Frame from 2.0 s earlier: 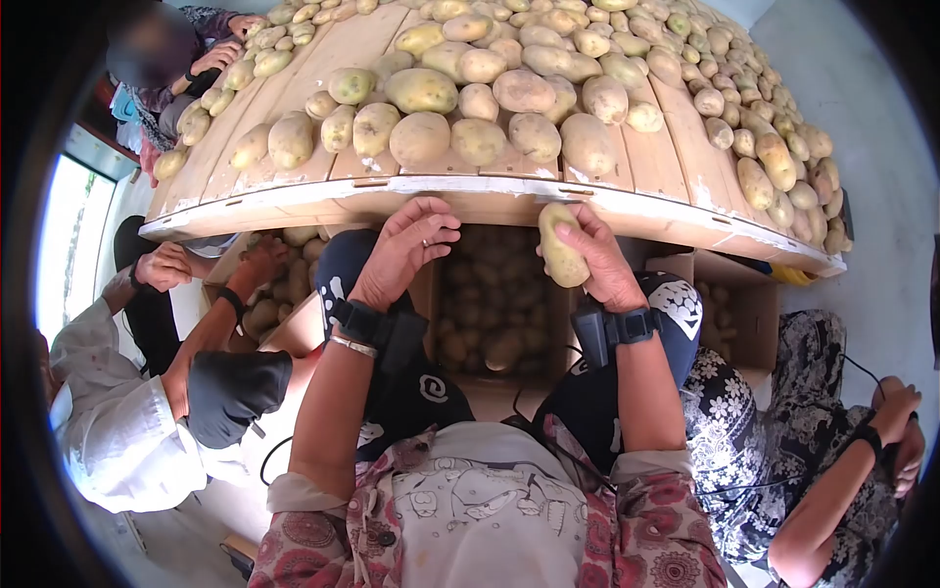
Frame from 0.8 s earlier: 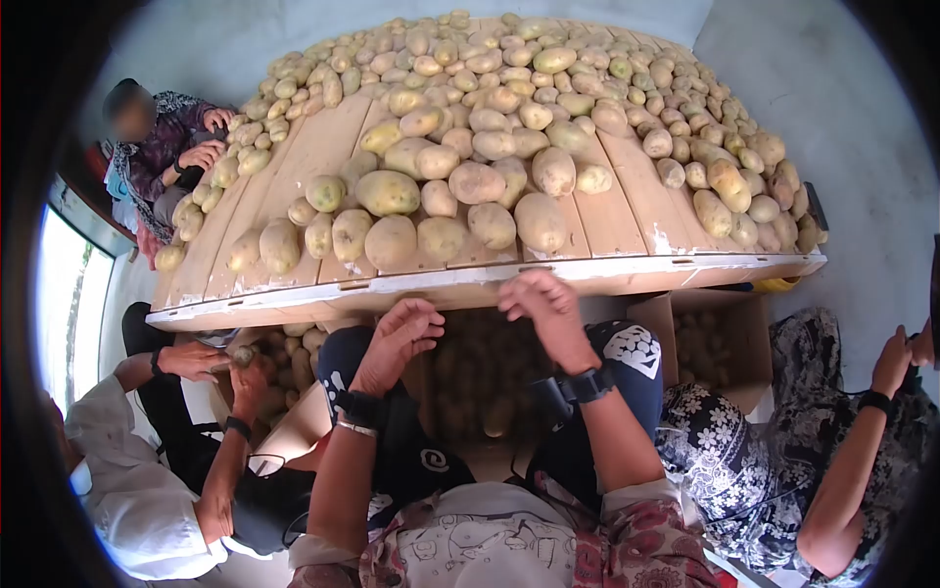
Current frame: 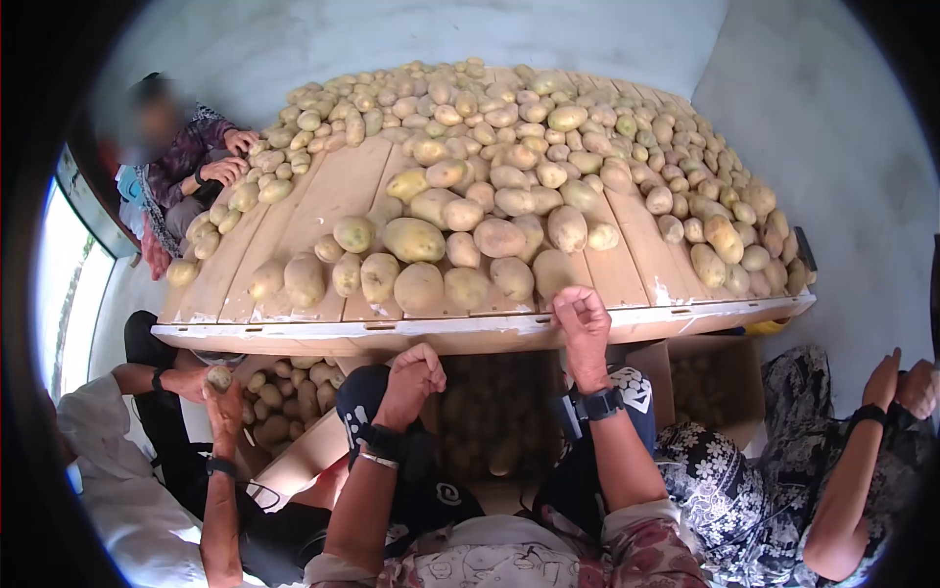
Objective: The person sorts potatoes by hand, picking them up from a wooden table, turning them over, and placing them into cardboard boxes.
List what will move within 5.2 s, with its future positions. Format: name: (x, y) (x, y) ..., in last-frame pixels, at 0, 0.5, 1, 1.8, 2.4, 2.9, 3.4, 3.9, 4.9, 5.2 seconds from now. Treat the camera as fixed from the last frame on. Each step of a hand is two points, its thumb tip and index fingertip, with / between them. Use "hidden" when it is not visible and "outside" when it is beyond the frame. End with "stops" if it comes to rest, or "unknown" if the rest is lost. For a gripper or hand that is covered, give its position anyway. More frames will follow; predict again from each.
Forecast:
pinkish tan potato: (499, 237) (493, 234) (515, 351) (470, 360) (461, 356) (463, 350) (456, 362) (461, 364) hidden hidden
left hand: (435, 366)/(433, 367) (433, 368)/(435, 365) (445, 371)/(449, 368) (452, 358)/(473, 357) (453, 386)/(450, 326) (463, 380)/(463, 335) (438, 349)/(457, 335) (449, 355)/(468, 335) (451, 354)/(466, 348) (442, 352)/(446, 339)
right hand: (557, 301)/(560, 295) (487, 255)/(492, 213) (529, 314)/(503, 324) (481, 348)/(462, 340) (472, 378)/(469, 328) (469, 380)/(473, 322) (472, 391)/(467, 337) (477, 396)/(466, 342) (600, 283)/(603, 272) (581, 283)/(594, 264)

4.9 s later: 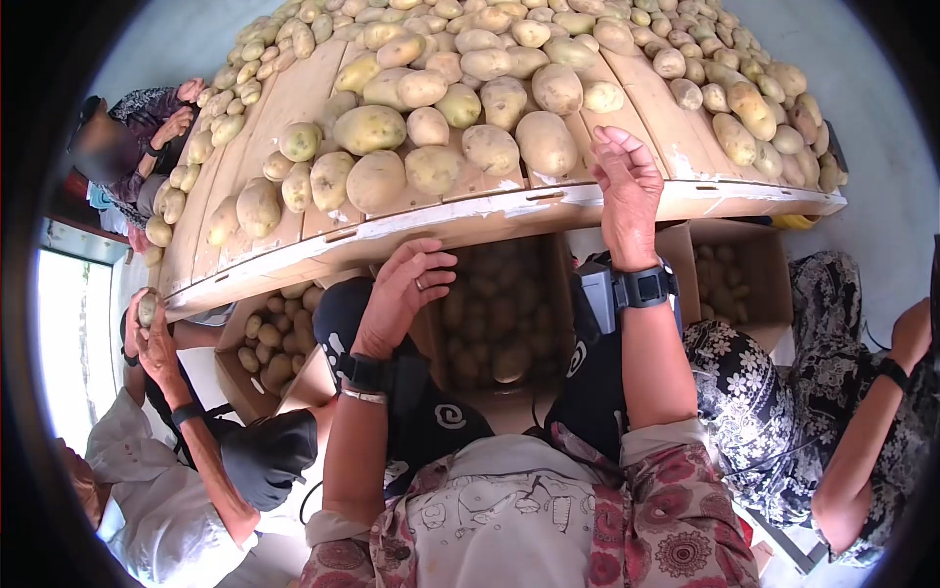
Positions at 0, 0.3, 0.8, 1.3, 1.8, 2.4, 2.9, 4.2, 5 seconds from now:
large oval pale potato: (546, 144) (546, 144) (537, 137) (562, 133) (548, 143) stops
speckled tan potato: (491, 148) (491, 148) (491, 148) (491, 148) (491, 148) (484, 150) (492, 169) (479, 211) (451, 259)
left hand: (418, 255)/(439, 244) (410, 254)/(414, 237) (414, 253)/(412, 237) (412, 251)/(412, 238) (415, 253)/(416, 240) (424, 254)/(427, 240) (430, 262)/(433, 228) (431, 255)/(442, 229) (425, 264)/(444, 238)
right hand: (603, 145)/(606, 131) (577, 147)/(593, 122) (528, 159)/(539, 109) (586, 136)/(591, 120) (548, 131)/(563, 104) (492, 169)/(496, 126) (493, 200)/(508, 165) (482, 230)/(482, 177) (464, 223)/(469, 244)

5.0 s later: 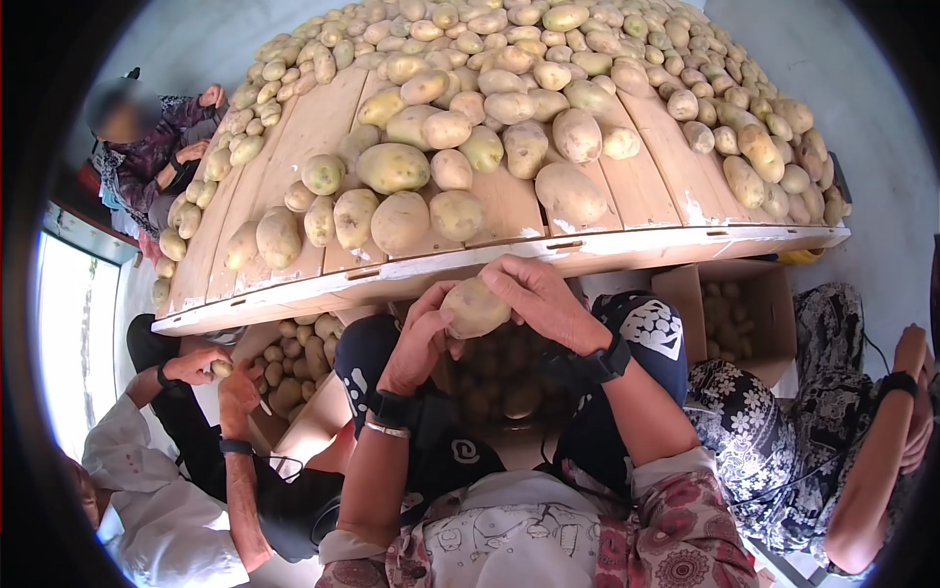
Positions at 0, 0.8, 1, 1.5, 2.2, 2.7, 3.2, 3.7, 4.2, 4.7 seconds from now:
speckled tan potato: (476, 307) (475, 314) (476, 317) (482, 307) (472, 333) hidden hidden hidden hidden hidden
round yellowish potato: (457, 215) (457, 215) (457, 215) (457, 215) (457, 215) (457, 215) (457, 215) (457, 215) (455, 215) (481, 272)
left hand: (452, 312)/(469, 285) (441, 287)/(473, 317) (440, 288)/(478, 323) (457, 297)/(475, 296) (456, 310)/(456, 294) (452, 304)/(455, 296) unknown
right hand: (491, 275)/(493, 293) (492, 269)/(495, 301) (492, 268)/(496, 305) (491, 270)/(490, 276) (483, 306)/(479, 289) (500, 267)/(496, 263) (509, 255)/(505, 250) (480, 239)/(479, 203) (437, 243)/(455, 194) (485, 236)/(456, 257)

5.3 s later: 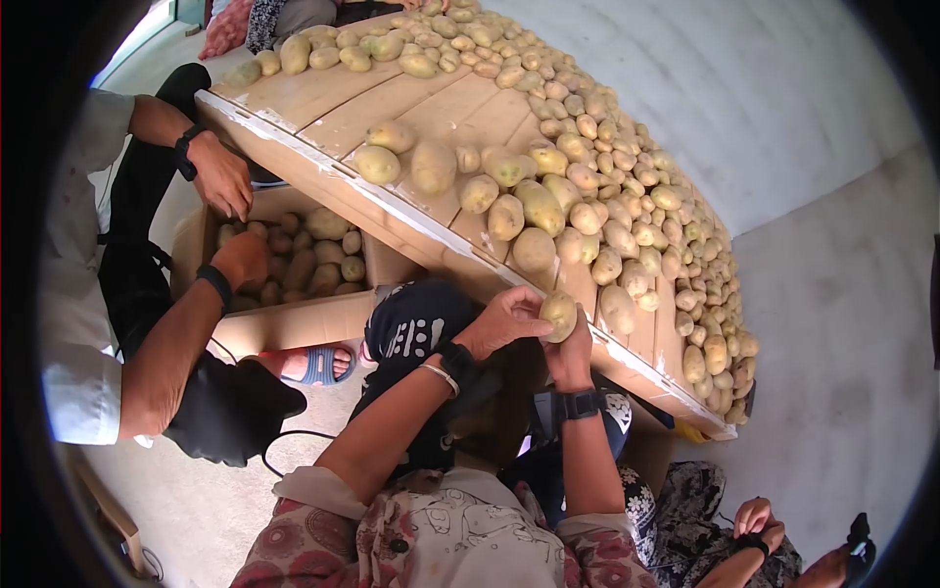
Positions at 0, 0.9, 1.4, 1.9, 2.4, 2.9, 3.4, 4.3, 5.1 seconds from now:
round yellowish potato: (557, 316) (537, 314) (550, 314) (552, 312) (536, 320) hidden hidden hidden hidden
left hand: (550, 328)/(549, 308) (545, 339)/(542, 291) (557, 342)/(554, 292) (553, 333)/(551, 309) (551, 325)/(545, 309) (546, 351)/(533, 339) (527, 367)/(522, 355) (521, 353)/(516, 344) (522, 350)/(519, 342)
right hand: (577, 303)/(555, 297) (549, 326)/(551, 300) (571, 336)/(569, 299) (574, 335)/(568, 301) (560, 339)/(560, 310) (631, 315)/(639, 305) (630, 309)/(631, 300) (608, 310)/(614, 296) (626, 315)/(612, 300)

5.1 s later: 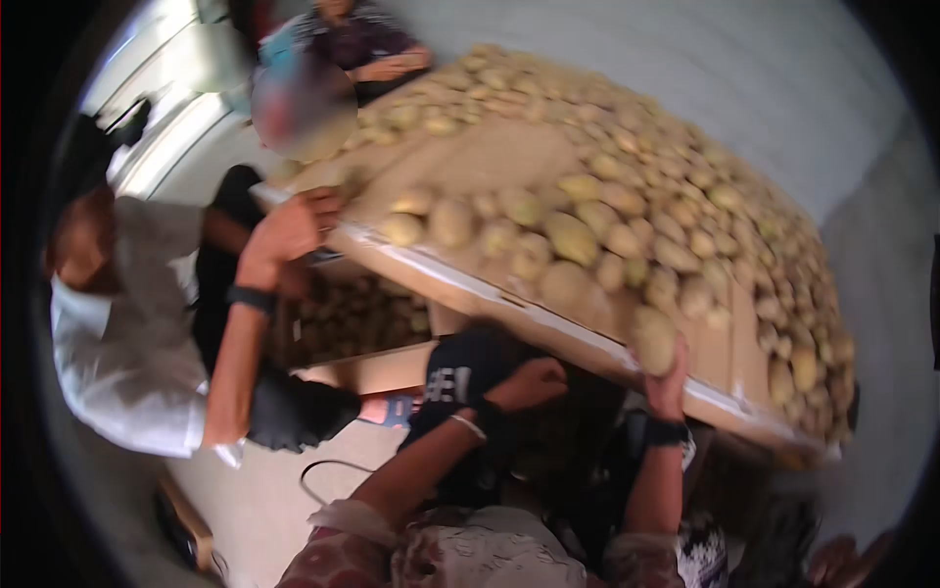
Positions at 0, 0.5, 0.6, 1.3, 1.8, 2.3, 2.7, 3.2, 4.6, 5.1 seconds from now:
large oval pale potato: (652, 340) (624, 351) (589, 369) (550, 420) (557, 406) (563, 413) hidden hidden hidden hidden
large round tan potato: (566, 287) (566, 287) (566, 287) (566, 287) (566, 287) (566, 287) (566, 287) (566, 287) (577, 373) (556, 382)
left hand: (563, 389)/(561, 381) (579, 370)/(581, 376) (577, 358)/(587, 371) (577, 397)/(584, 391) (571, 388)/(568, 389) (566, 381)/(565, 383) (559, 367)/(558, 371) (559, 368)/(558, 368) (558, 347)/(577, 369) (559, 339)/(575, 349)
right hand: (675, 340)/(660, 325) (650, 342)/(635, 330) (610, 360)/(602, 350) (590, 373)/(565, 377) (596, 358)/(564, 366) (638, 352)/(600, 349) (720, 356)/(683, 336) (622, 342)/(618, 328) (594, 371)/(586, 341) (567, 351)/(564, 349)

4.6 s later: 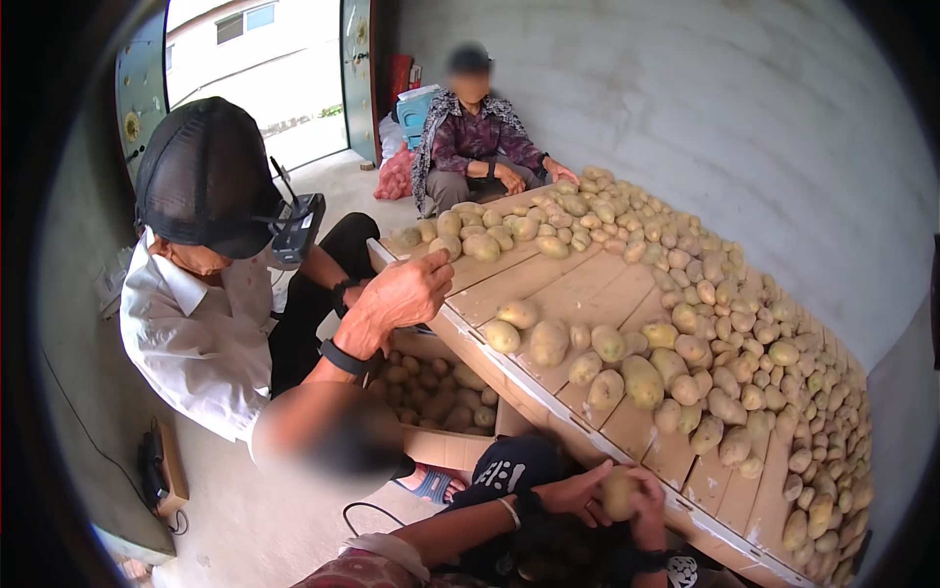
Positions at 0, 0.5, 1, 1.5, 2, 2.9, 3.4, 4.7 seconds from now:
large round tan potato: (620, 494) (599, 498) (610, 490) stops
right hand: (636, 494)/(635, 469) (617, 474)/(614, 472) (636, 477)/(617, 469) (645, 471)/(626, 469) (646, 471)/(623, 468) stops

